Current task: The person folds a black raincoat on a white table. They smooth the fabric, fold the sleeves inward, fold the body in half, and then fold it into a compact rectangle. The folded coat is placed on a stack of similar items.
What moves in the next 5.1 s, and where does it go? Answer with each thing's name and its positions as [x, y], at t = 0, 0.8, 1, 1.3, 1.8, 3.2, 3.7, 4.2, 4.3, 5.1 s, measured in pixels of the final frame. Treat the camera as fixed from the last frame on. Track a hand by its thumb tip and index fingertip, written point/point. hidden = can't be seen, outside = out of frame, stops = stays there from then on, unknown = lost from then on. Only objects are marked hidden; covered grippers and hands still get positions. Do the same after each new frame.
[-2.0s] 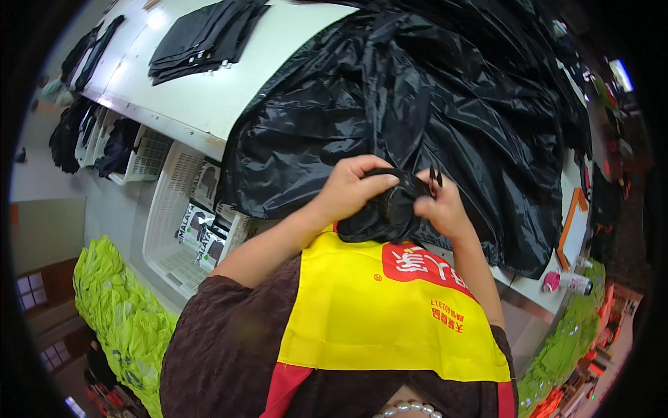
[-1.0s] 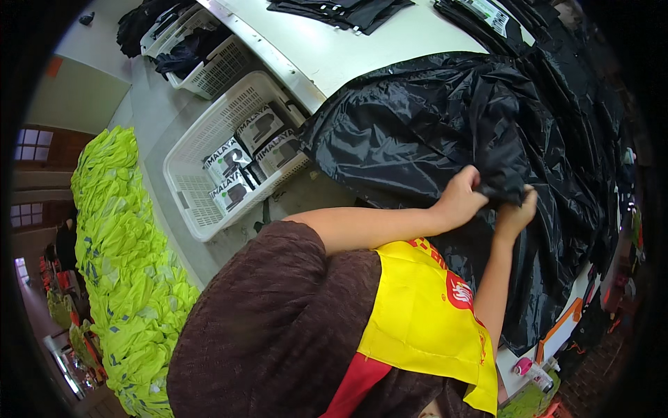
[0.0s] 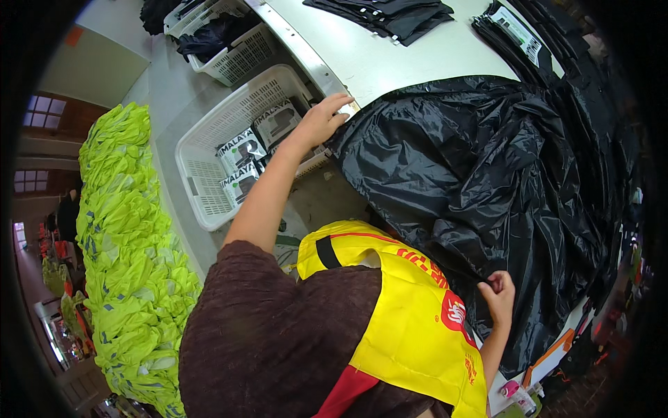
black raincoat: [485, 188] [471, 168] [471, 168] [471, 168] [471, 168] [471, 168] [471, 168] [488, 169] [490, 170] [493, 207]
pink thread snips: [497, 283] [429, 180] [425, 183] [416, 183] [443, 197] [377, 156] [409, 154] [444, 171] [436, 176] [473, 223]
left hand: [345, 113]/[351, 100] [314, 208]/[309, 206] [316, 161]/[311, 156] [369, 159]/[368, 152] [295, 184]/[293, 183] [356, 142]/[355, 144] [323, 169]/[313, 175] [369, 166]/[374, 158] [376, 174]/[385, 168] [310, 62]/[304, 58]
right hand: [481, 284]/[491, 281] [431, 180]/[420, 195] [424, 182]/[418, 194] [415, 182]/[410, 194] [441, 202]/[430, 211] [378, 164]/[391, 162] [406, 162]/[413, 169] [418, 172]/[420, 173] [412, 169]/[416, 169] [464, 227]/[457, 221]

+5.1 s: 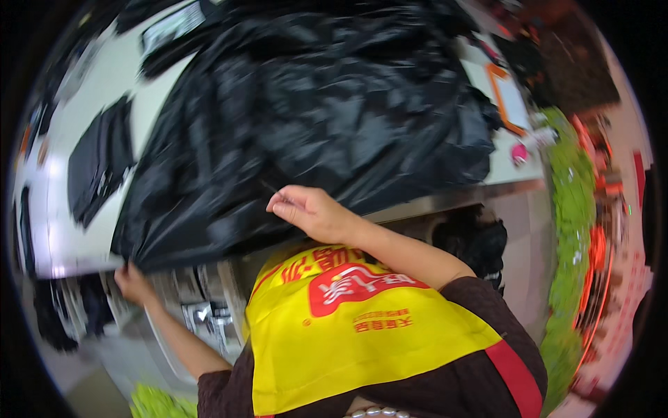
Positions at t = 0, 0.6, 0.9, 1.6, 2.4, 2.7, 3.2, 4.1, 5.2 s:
black raincoat: [308, 131] [362, 113] [351, 108] [332, 111] [348, 104] [344, 108] [340, 108] [343, 118] [342, 122]
pink thread snips: [279, 194] [501, 162] [492, 158] [435, 140] [441, 146] [452, 132] [443, 136] [440, 173] [438, 159]
left hand: [129, 262]/[125, 264] [316, 188]/[303, 162] [355, 150]/[345, 137] [365, 132]/[374, 120] [364, 110]/[370, 117] [344, 120]/[357, 126] [400, 153]/[400, 158] [399, 155]/[403, 160] [398, 156]/[405, 158]
right hand: [276, 210]/[272, 210] [506, 150]/[501, 154] [499, 84]/[499, 80] [414, 149]/[414, 135] [417, 153]/[402, 159] [424, 140]/[415, 150] [420, 142]/[412, 149] [419, 173]/[424, 166] [433, 173]/[437, 156]

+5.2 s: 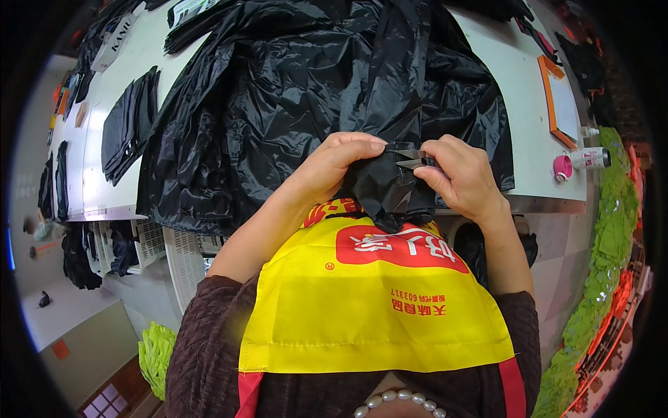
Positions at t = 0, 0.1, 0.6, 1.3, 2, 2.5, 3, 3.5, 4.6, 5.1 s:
black raincoat: [324, 104] [324, 104] [345, 99] [402, 110] [364, 104] [387, 99] [370, 95] [328, 108] [205, 183] [181, 259]
pink thread snips: [413, 159] [409, 156] [453, 127] [501, 138] [523, 145] [544, 157] stops
left hand: [375, 147]/[388, 151] [378, 147]/[390, 151] [377, 165]/[384, 160] [403, 173]/[405, 151] [210, 134]/[211, 122] [470, 150]/[458, 146] [435, 104]/[433, 106] [420, 124]/[416, 133] [247, 283]/[250, 265] [144, 366]/[141, 358]
right hand: [418, 173]/[427, 153] [416, 170]/[425, 151] [434, 152]/[431, 136] [417, 97]/[422, 97] [505, 144]/[513, 143] [487, 170]/[491, 162] [491, 152]/[476, 155] [439, 152]/[438, 154] [264, 99]/[264, 94] [219, 222]/[248, 193]

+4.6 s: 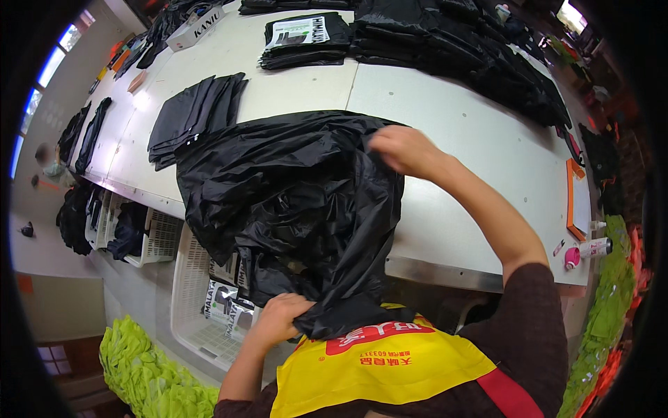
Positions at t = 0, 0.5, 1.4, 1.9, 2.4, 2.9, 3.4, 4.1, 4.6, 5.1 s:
black raincoat: [297, 214] [246, 281] [415, 262] [399, 123] [405, 137] [408, 170] [415, 153] [457, 122] [405, 149] [393, 156]
left hand: [305, 323]/[315, 306] [149, 376]/[145, 366] [113, 33]/[106, 35] [332, 178]/[316, 150] [331, 212]/[320, 184] [307, 254]/[300, 224] [422, 113]/[419, 134] [448, 2]/outside [401, 211]/[403, 194] [421, 233]/[422, 216]
right hand: [379, 159]/[378, 153] [301, 257]/[325, 237] [615, 158]/[602, 145] [511, 193]/[525, 188] [510, 194]/[509, 199] [517, 217]/[516, 226] [540, 238]/[543, 229] [480, 266]/[481, 260] [485, 250]/[496, 228] [428, 190]/[425, 182]

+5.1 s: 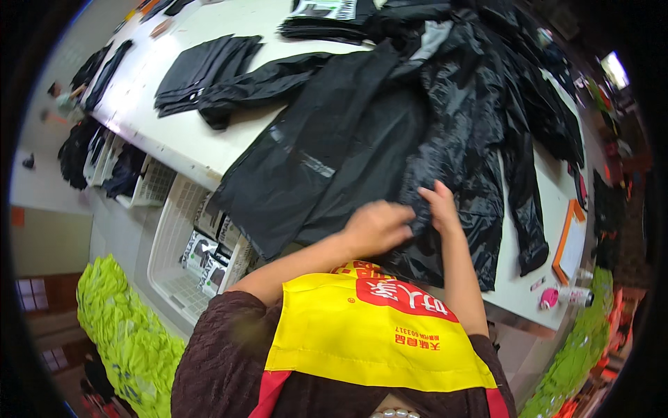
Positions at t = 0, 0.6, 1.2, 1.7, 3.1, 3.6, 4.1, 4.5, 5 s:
black raincoat: [391, 146] [383, 148] [401, 172] [398, 185] [404, 184] [407, 187] [400, 187] [396, 184] [387, 180]
left hand: [399, 230]/[403, 213] [180, 103]/[177, 100] [406, 261]/[396, 249] [416, 235]/[410, 243] [420, 246]/[418, 244] [419, 225]/[420, 224] [422, 241]/[419, 235] [403, 253]/[396, 242] [377, 266]/[390, 255]
right hand: [420, 189]/[420, 180] [432, 194]/[429, 191] [433, 198]/[427, 195] [436, 200]/[437, 193] [423, 260]/[428, 256] [402, 315]/[405, 311] [421, 252]/[419, 253] [427, 245]/[424, 245] [386, 233]/[389, 228]

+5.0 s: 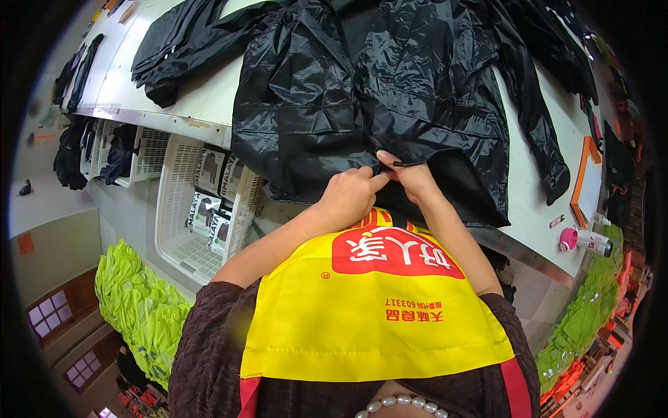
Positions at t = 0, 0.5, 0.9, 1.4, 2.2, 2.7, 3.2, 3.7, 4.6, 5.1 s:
black raincoat: [371, 94] [369, 92] [369, 88] [382, 88] [383, 86] [382, 84] [383, 81] [381, 81] [384, 100] [381, 101]
left hand: [370, 191]/[384, 178] [361, 221]/[363, 205] [353, 139]/[367, 143] [400, 150]/[409, 152] [401, 120]/[410, 120] [402, 117]/[412, 120] [403, 117]/[413, 120] [403, 133]/[413, 137] [390, 135]/[396, 151] [402, 149]/[399, 155]
right hand: [378, 154]/[381, 149] [395, 105]/[391, 98] [401, 111]/[396, 105] [417, 118]/[413, 110] [413, 145]/[421, 132] [419, 143]/[425, 128] [415, 144]/[422, 130] [416, 143]/[422, 132] [409, 158]/[414, 153] [406, 94]/[408, 93]

